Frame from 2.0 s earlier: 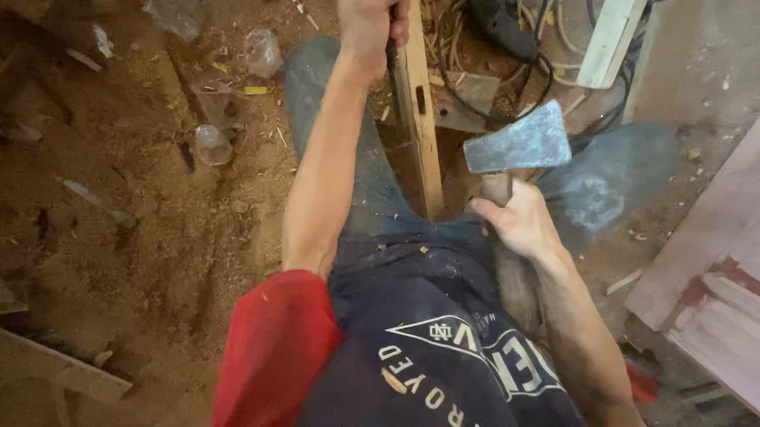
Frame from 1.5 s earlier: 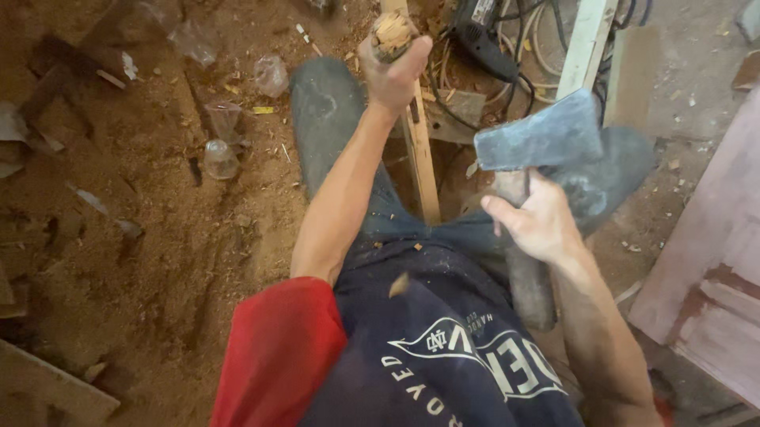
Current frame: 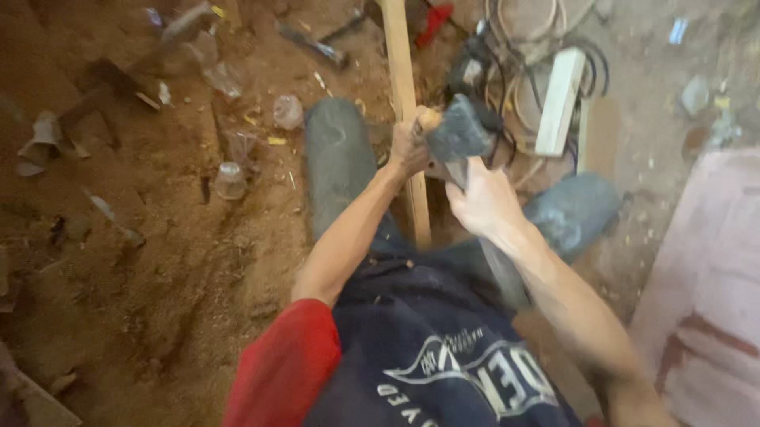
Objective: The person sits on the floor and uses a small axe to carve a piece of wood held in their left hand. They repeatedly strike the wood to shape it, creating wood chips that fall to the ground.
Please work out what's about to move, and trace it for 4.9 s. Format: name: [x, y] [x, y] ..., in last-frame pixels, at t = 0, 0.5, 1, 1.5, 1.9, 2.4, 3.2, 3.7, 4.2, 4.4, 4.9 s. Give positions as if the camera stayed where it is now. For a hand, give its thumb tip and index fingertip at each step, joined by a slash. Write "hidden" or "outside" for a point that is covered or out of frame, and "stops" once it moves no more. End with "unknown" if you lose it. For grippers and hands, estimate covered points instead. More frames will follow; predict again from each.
small axe with wooden handle: [465, 172] [538, 210] [556, 207] [488, 213] [496, 169] [490, 153] [474, 157] [500, 192] [550, 184] [482, 192] [472, 186]
chisel with wooden handle: [420, 128] [422, 89] [426, 117] [427, 148] [427, 109] [431, 100] [425, 116] [396, 61] [418, 116] [428, 149] [428, 147]
left hand: [444, 98]/[437, 87] [460, 79]/[443, 84] [457, 114]/[443, 113] [446, 153]/[437, 143] [451, 109]/[441, 108] [452, 97]/[444, 102] [437, 84]/[432, 87] [428, 53]/[415, 72] [446, 111]/[437, 119] [455, 147]/[446, 151] [454, 150]/[441, 151]
right hand: [452, 175]/[469, 148] [512, 213]/[519, 209] [517, 217]/[528, 199] [463, 204]/[470, 186] [473, 179]/[487, 174] [467, 164]/[488, 148] [459, 166]/[478, 158] [480, 198]/[486, 195] [504, 188]/[516, 168] [460, 198]/[473, 170] [454, 195]/[471, 175]

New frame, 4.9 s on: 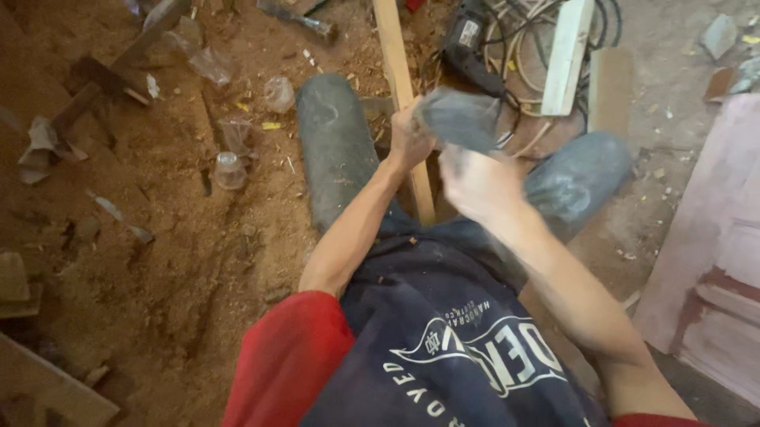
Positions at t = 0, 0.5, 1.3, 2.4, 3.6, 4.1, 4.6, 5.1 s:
small axe with wooden handle: [463, 152] [451, 140] [525, 121] [455, 129] [500, 155] [430, 104] [444, 111] [462, 93]
chisel with wooden handle: [419, 119] [413, 116] [405, 69] [405, 84] [400, 80] [398, 99] [404, 122] [397, 101]
left hand: [446, 121]/[433, 122] [436, 108]/[432, 97] [438, 61]/[435, 53] [425, 71]/[415, 62] [425, 69]/[414, 73] [431, 89]/[424, 86] [403, 91]/[408, 88] [410, 97]/[399, 86]
right hand: [445, 162]/[462, 141] [445, 145]/[457, 131] [498, 132]/[500, 125] [442, 143]/[451, 121] [477, 161]/[487, 151] [415, 116]/[432, 89] [433, 124]/[447, 99] [444, 99]/[465, 102]

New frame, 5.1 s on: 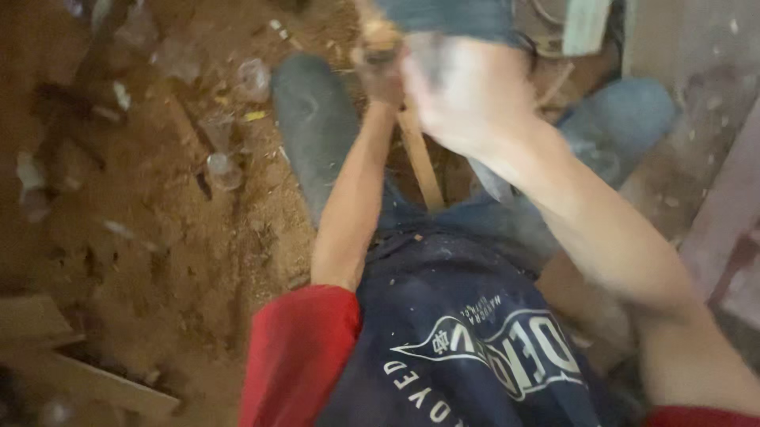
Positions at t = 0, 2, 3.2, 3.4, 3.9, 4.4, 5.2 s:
small axe with wooden handle: [445, 53] [455, 108] [445, 117] [457, 99] [540, 126] [551, 165] [471, 128]
chisel with wooden handle: [380, 50] hidden [394, 93] [350, 12] [366, 8] [431, 107] [420, 79]
right hand: [423, 66]/[452, 63] [442, 108]/[450, 117] [436, 133]/[456, 127] [443, 127]/[464, 104] [509, 137]/[523, 105] [490, 167]/[502, 150] [453, 150]/[469, 125]

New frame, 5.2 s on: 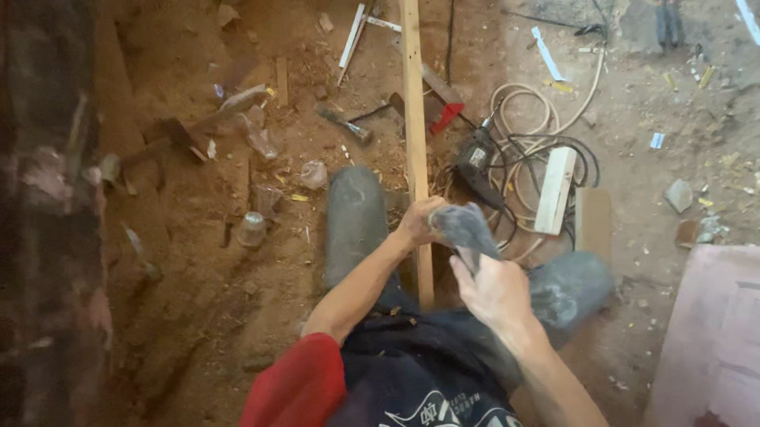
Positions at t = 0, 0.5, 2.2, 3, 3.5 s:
small axe with wooden handle: [471, 251] [467, 227] [457, 259] [469, 243] [493, 237]
chisel with wooden handle: [435, 221] [435, 205] [425, 183] [423, 174] [438, 203]
left hand: [450, 225]/[450, 213] [458, 204]/[449, 184] [435, 147]/[431, 154] [444, 172]/[439, 171] [459, 203]/[453, 193]
right hand: [456, 262]/[470, 250] [453, 237]/[467, 234] [447, 247]/[452, 251] [453, 233]/[457, 239] [472, 229]/[485, 218]

